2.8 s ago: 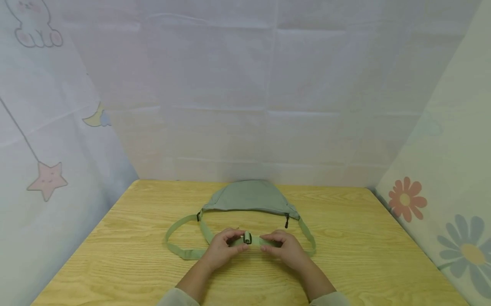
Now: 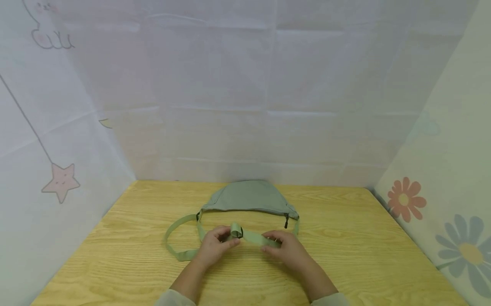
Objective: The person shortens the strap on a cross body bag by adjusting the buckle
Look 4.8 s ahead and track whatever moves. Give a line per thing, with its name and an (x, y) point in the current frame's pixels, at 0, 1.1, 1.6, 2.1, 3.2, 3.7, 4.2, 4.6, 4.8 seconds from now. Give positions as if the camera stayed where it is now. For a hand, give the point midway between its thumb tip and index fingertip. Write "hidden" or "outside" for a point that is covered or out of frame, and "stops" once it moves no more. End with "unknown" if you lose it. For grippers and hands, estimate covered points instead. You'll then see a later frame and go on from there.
left hand: (244, 238) (248, 241) (254, 244) (256, 245) (254, 243) stops

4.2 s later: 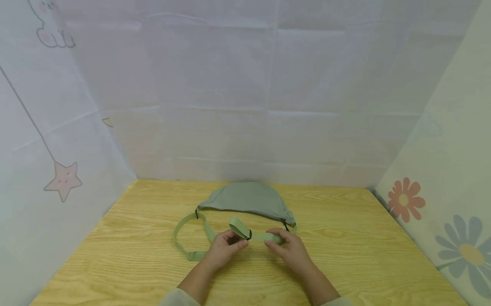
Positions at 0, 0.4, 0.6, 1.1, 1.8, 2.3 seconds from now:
right hand: (270, 240) (268, 236) (265, 236) (258, 241) (257, 241) (257, 245)

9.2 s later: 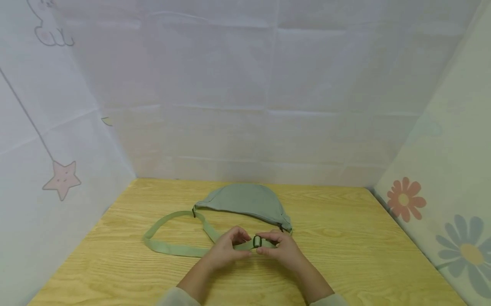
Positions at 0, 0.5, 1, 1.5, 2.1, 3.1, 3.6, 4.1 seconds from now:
right hand: (261, 244) (259, 245) (264, 243) (263, 243) (261, 244) (273, 247) (272, 243) (274, 240)

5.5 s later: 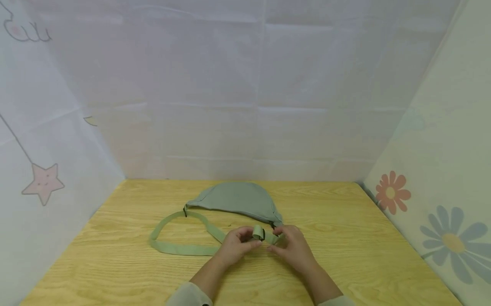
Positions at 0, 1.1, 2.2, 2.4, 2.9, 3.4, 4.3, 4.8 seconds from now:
left hand: (267, 240) (264, 236) (276, 242) (276, 245) (270, 245) (267, 242) (262, 242) (250, 243)

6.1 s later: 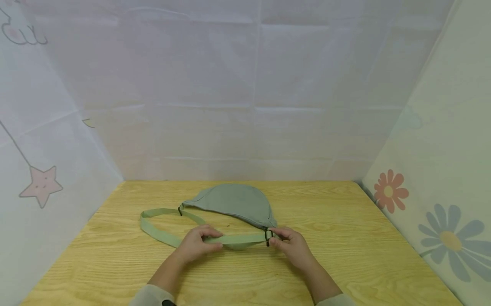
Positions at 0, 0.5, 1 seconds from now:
left hand: (227, 242) (226, 243) (203, 219)

